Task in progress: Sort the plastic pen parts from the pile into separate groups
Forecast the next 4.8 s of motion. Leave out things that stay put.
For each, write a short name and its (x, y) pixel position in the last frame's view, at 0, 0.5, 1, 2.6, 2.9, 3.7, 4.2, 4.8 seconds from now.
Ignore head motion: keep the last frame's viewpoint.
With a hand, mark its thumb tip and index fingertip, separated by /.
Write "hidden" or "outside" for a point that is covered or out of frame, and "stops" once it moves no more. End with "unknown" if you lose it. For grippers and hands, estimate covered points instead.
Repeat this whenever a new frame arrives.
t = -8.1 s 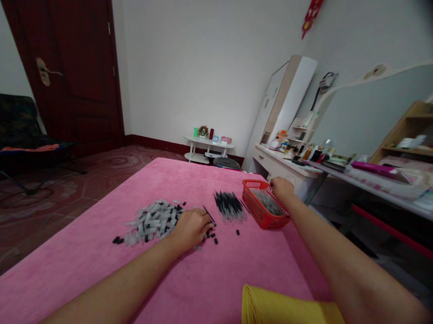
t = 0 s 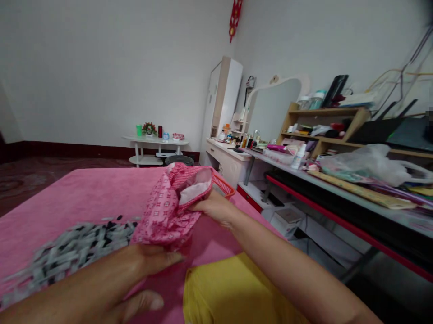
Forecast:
red plastic basket: (223, 185) (223, 185) (223, 185) (171, 165) (126, 169) (116, 175) (107, 169) (109, 166)
pink patterned bag: (173, 204) outside hidden hidden hidden hidden hidden hidden
bunch of clear pen barrels: hidden (210, 189) (210, 189) (186, 171) (140, 173) (124, 188) (119, 198) (120, 201)
left hand: (152, 296)/(178, 259) (165, 298)/(184, 265) (106, 218)/(118, 206) (101, 179)/(109, 184) (79, 177)/(95, 184) unknown
right hand: (182, 207)/(183, 192) (368, 214)/(335, 190) (226, 193)/(236, 186) (200, 179)/(196, 176) (156, 176)/(154, 175) (148, 176)/(145, 166) (145, 181)/(148, 166) (146, 180)/(151, 166)

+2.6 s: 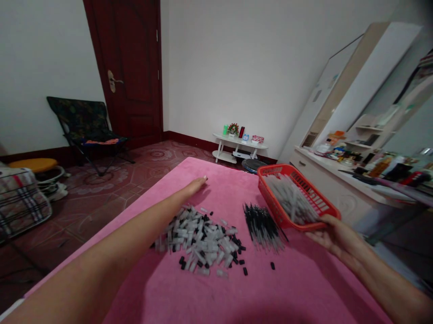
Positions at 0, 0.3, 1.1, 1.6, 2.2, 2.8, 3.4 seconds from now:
red plastic basket: (295, 196) (237, 180) (223, 180) (220, 174) (222, 172) stops
bunch of clear pen barrels: (291, 198) (236, 180) (218, 188) (214, 196) stops
left hand: (209, 176)/(210, 180) (196, 169)/(201, 176) unknown
right hand: (314, 220)/(308, 213) (252, 189)/(249, 187) (242, 185)/(239, 173) (239, 190)/(244, 174) (240, 189)/(247, 175) unknown

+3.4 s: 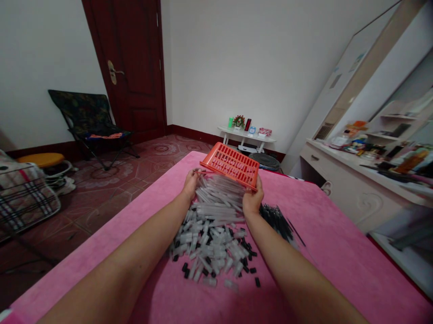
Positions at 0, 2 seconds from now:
red plastic basket: (231, 167) (351, 216)
right hand: (250, 186)/(255, 172) (393, 240)/(396, 244)

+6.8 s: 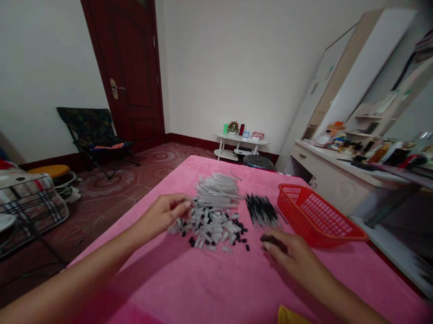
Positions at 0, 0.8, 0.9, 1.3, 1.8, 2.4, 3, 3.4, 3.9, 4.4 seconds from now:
clear pen barrel: hidden hidden hidden hidden (219, 164) (211, 188) (229, 211) (226, 221) (204, 211) (205, 211)
left hand: (188, 206)/(189, 210) (179, 185)/(186, 191) (179, 185)/(186, 191) (179, 185)/(186, 194) (180, 187)/(186, 195) (183, 194)/(186, 195) (186, 189)/(191, 192) (229, 221)/(231, 225) (206, 208)/(205, 206) (211, 211)/(209, 207)
right hand: (265, 244)/(262, 247) (227, 171)/(233, 169) (225, 175)/(229, 171) (225, 177)/(226, 176) (221, 171)/(221, 170) (214, 189)/(216, 187) (233, 214)/(232, 225) (227, 229)/(229, 230) (251, 228)/(257, 224) (263, 228)/(265, 227)

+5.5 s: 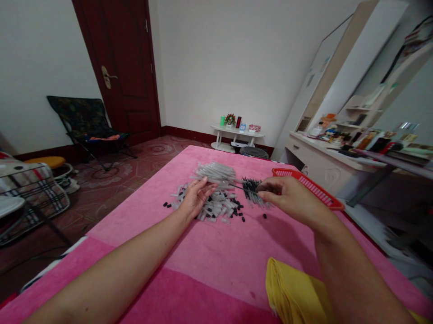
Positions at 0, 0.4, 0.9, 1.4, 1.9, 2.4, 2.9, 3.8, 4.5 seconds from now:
clear pen barrel: (210, 184) (213, 185) (225, 190) (216, 186) (222, 187) (226, 187) stops
black pen refill: (244, 189) (236, 192) (233, 190) hidden hidden hidden hidden hidden hidden
small black pen end cap: hidden hidden hidden (240, 216) (237, 190) (237, 190) (236, 190) hidden hidden
left hand: (208, 179)/(206, 183) (212, 182)/(210, 182) (227, 190)/(226, 189) (215, 185)/(213, 183) (218, 182)/(216, 182) (223, 184)/(221, 183) (224, 185)/(222, 185) stops
right hand: (260, 194)/(257, 197) (255, 197)/(252, 201) (241, 195)/(238, 192) (240, 215)/(247, 215) (238, 193)/(235, 195) (236, 191)/(237, 189) (236, 193)/(236, 189) (239, 188)/(236, 198) (235, 192)/(235, 196)

